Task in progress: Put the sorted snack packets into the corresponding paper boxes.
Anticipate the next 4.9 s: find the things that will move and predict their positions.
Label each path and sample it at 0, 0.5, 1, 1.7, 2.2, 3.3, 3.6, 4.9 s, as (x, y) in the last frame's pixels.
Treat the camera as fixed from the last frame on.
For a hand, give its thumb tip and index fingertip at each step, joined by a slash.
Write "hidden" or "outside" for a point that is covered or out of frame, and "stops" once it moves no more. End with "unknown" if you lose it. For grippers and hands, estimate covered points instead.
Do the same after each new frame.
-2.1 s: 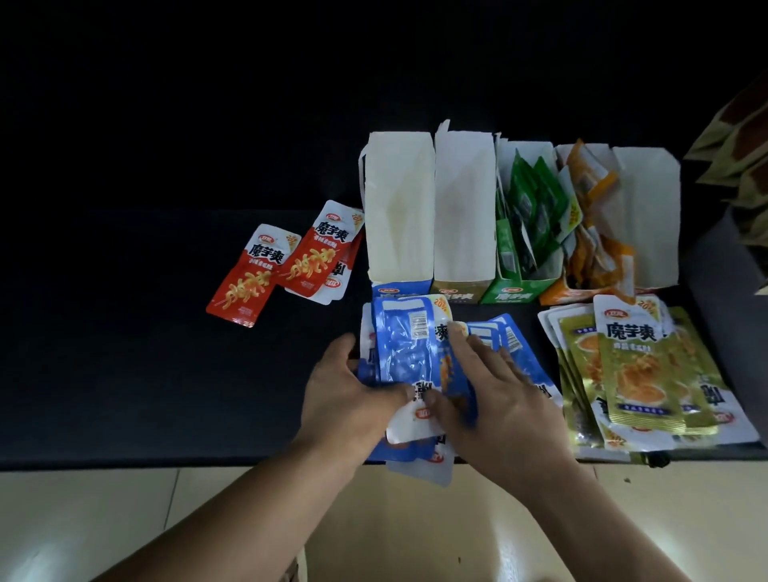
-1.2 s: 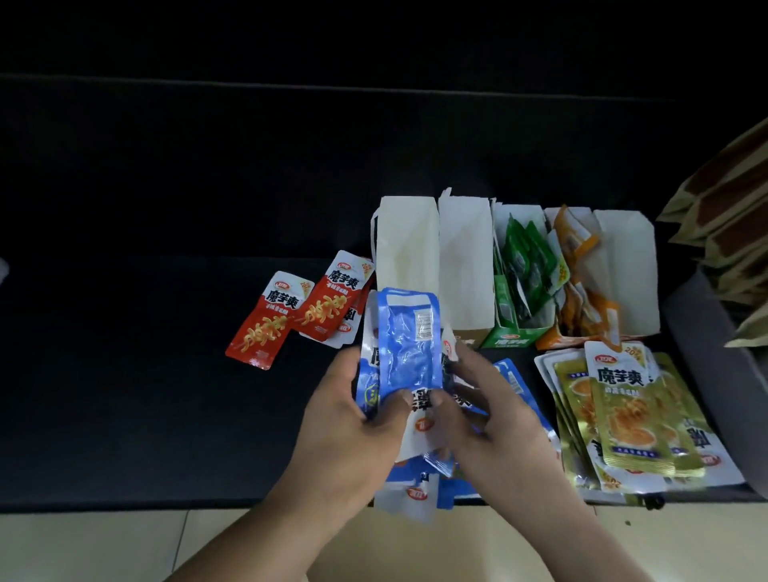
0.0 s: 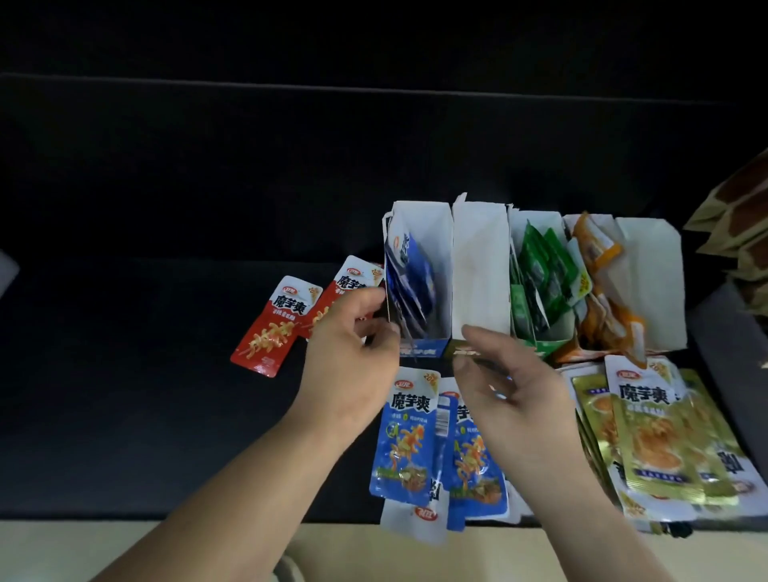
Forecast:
bunch of blue snack packets: (432, 442) (444, 433) (448, 434) (461, 425) (476, 407) (415, 270) (419, 274) hidden
bunch of blue snack packets: (420, 514) (420, 514) (420, 514) (420, 514) (420, 514) (420, 514) (420, 514) (427, 295)
left hand: (397, 321)/(407, 296) (420, 428)/(400, 386) (438, 463)/(416, 424) (457, 434)/(436, 419) (480, 437)/(475, 405) (413, 257)/(398, 230) (391, 333)/(392, 308) (417, 316)/(430, 298)
right hand: (457, 364)/(459, 333) (478, 443)/(503, 397) (464, 460)/(490, 400) (480, 440)/(496, 396) (491, 442)/(508, 390) (442, 263)/(428, 260) (482, 337)/(475, 322) (447, 328)/(461, 272)

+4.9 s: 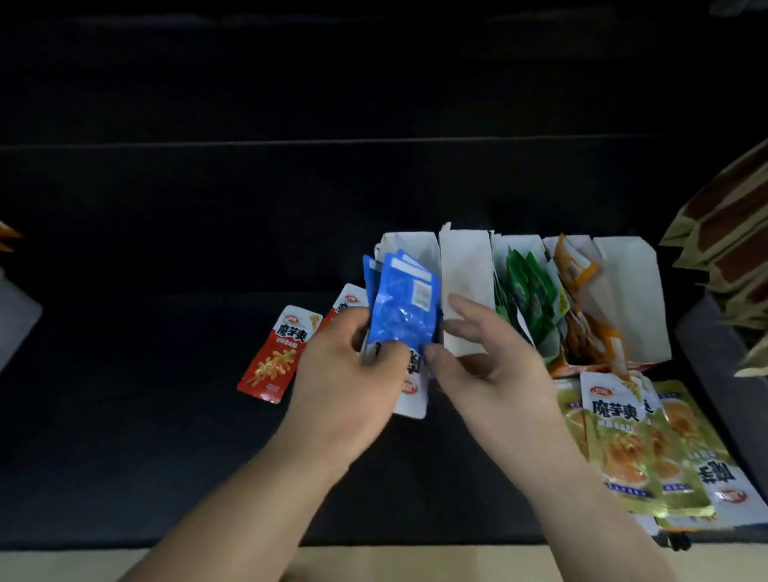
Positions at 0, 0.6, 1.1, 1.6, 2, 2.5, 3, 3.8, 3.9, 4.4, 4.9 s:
bunch of blue snack packets: (402, 326) (404, 306) (386, 300) hidden hidden hidden hidden hidden hidden hidden hidden
bunch of red snack packets: (288, 348) (288, 348) (288, 348) (291, 345) (303, 381) (319, 410) (314, 435) (316, 437) (324, 433) (348, 422) (353, 480)
left hand: (402, 342)/(413, 325) (410, 317)/(402, 283) (372, 305)/(366, 279) (364, 381)/(357, 328) (348, 437)/(347, 392) (355, 440)/(349, 386) (329, 386)/(332, 341) (310, 446)/(281, 433) (324, 431)/(296, 424) (359, 426)/(344, 400) (359, 460)/(361, 457)
right hand: (431, 352)/(440, 300) (431, 307)/(423, 304) (394, 316)/(402, 313) (416, 390)/(414, 370) (390, 439)/(392, 407) (390, 444)/(397, 411) (332, 499)/(362, 392) (337, 470)/(372, 374) (341, 466)/(374, 380) (351, 453)/(373, 373) (373, 468)/(366, 410)

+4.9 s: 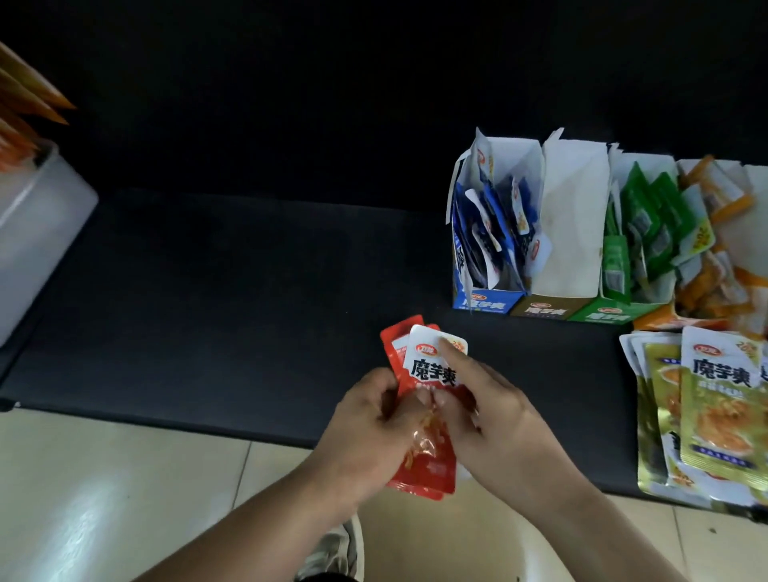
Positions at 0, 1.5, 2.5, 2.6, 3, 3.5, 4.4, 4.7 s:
bunch of red snack packets: (425, 402) outside outside stops
bunch of gold snack packets: (720, 408) (720, 408) (681, 405) (662, 403) (565, 386) (562, 384) (565, 334) (561, 272)
bunch of gold snack packets: hidden hidden (722, 501) (701, 500) (607, 473) (597, 483) (664, 432) (664, 432)
left hand: (428, 384)/(429, 381) outside (687, 460)/(716, 393) (662, 458)/(692, 397) (545, 409)/(571, 373) (579, 402)/(573, 374) (591, 380)/(601, 326) (581, 300)/(606, 227)
right hand: (440, 394)/(437, 335) outside (719, 399)/(733, 366) (692, 407)/(715, 376) (594, 424)/(596, 363) (604, 413)/(606, 360) (631, 366)/(649, 319) (590, 314)/(612, 261)

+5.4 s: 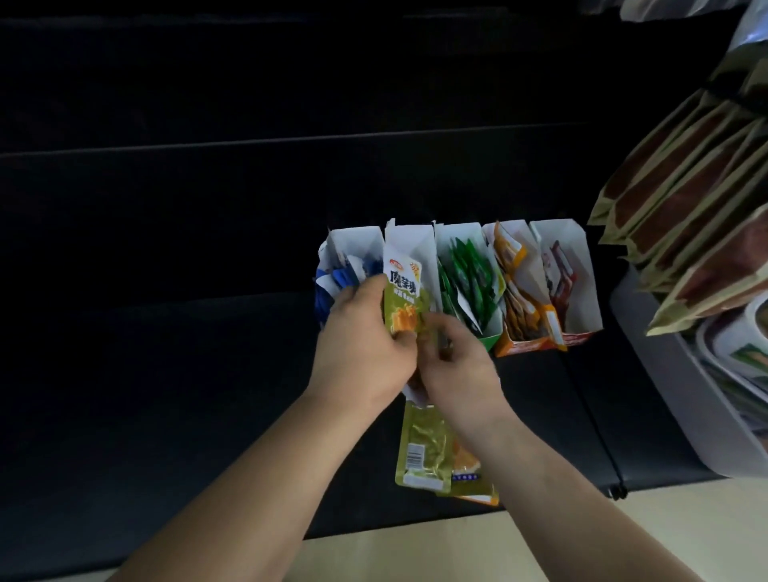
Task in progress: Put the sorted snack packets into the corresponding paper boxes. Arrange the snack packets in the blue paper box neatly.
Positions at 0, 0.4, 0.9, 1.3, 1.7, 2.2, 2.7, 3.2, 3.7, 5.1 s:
bunch of gold snack packets: (442, 450) (442, 450) (450, 435) (458, 442) (459, 444) (478, 431) (411, 262) (408, 268) (421, 294) (418, 309)
blue and white paper box: (348, 274) (348, 274) (348, 274) (348, 274) (348, 274) (348, 274) (348, 274) (348, 274) (348, 274) (332, 367)
left hand: (410, 327)/(393, 269) (419, 348)/(400, 282) (422, 448)/(432, 423) (447, 460)/(444, 411) (445, 449)/(443, 425) (484, 456)/(484, 422) (413, 289)/(424, 274) (393, 310)/(405, 280) (368, 344)/(373, 314) (258, 371)/(259, 393)
right hand: (423, 332)/(415, 320) (451, 342)/(437, 326) (473, 433)/(470, 408) (482, 440)/(475, 383) (467, 450)/(462, 415) (492, 456)/(478, 415) (426, 302)/(419, 274) (414, 310)/(407, 299) (426, 333)/(425, 311) (351, 396)/(360, 377)

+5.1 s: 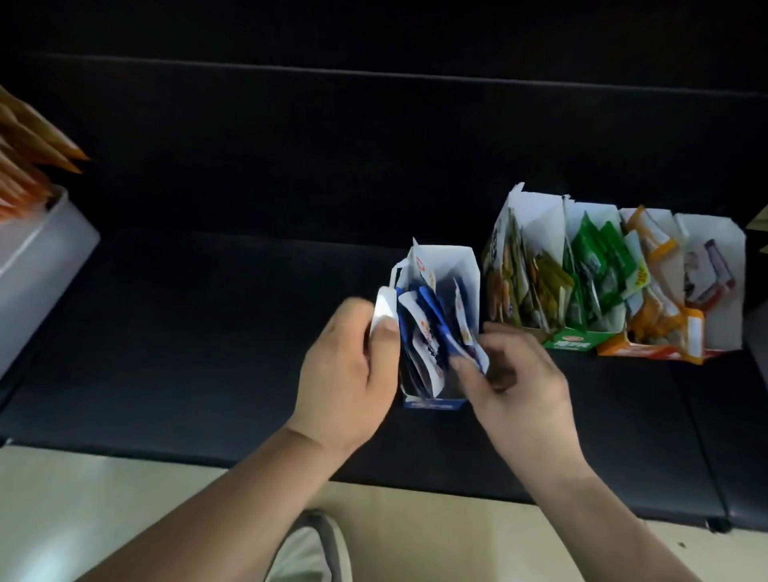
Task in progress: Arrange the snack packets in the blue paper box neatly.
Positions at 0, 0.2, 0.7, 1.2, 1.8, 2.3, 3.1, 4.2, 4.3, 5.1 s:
blue and white paper box: (436, 330) (441, 330) (436, 317) (439, 315) (434, 310) (436, 309) (429, 328) (427, 328) stops
left hand: (385, 318)/(383, 339) (412, 294)/(407, 306) (457, 411)/(411, 283) (434, 373)/(406, 285) (423, 322)/(416, 306) (426, 354)/(415, 292) (419, 321)/(408, 295) (427, 402)/(428, 377) (437, 411)/(434, 378) (436, 408)/(440, 351)
right hand: (460, 362)/(472, 345) (462, 318)/(471, 316) (443, 361)/(454, 301) (466, 357)/(462, 315) (449, 297)/(452, 287) (447, 341)/(459, 331) (425, 349)/(449, 286) (437, 352)/(449, 314) (439, 353)/(450, 311) (435, 356)/(437, 326)

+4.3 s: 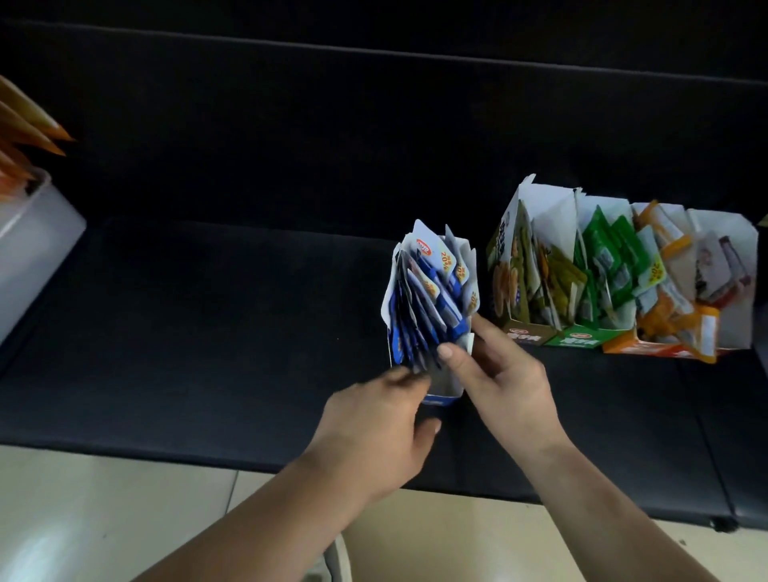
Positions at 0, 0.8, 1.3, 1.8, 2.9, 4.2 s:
blue and white paper box: (432, 324) (429, 325) (431, 324) (422, 322) (411, 332) (411, 332)
single blue snack packet: hidden hidden hidden hidden (447, 307) (366, 252)
left hand: (445, 410)/(441, 376) (444, 407)/(447, 347) (387, 315)/(399, 315) (403, 322)/(397, 324) (434, 298)/(450, 297) (286, 221)/(301, 235)
right hand: (447, 350)/(458, 306) (442, 353)/(444, 321) (407, 378)/(460, 287) (404, 354)/(455, 271) (428, 351)/(448, 291) (454, 326)/(442, 335)

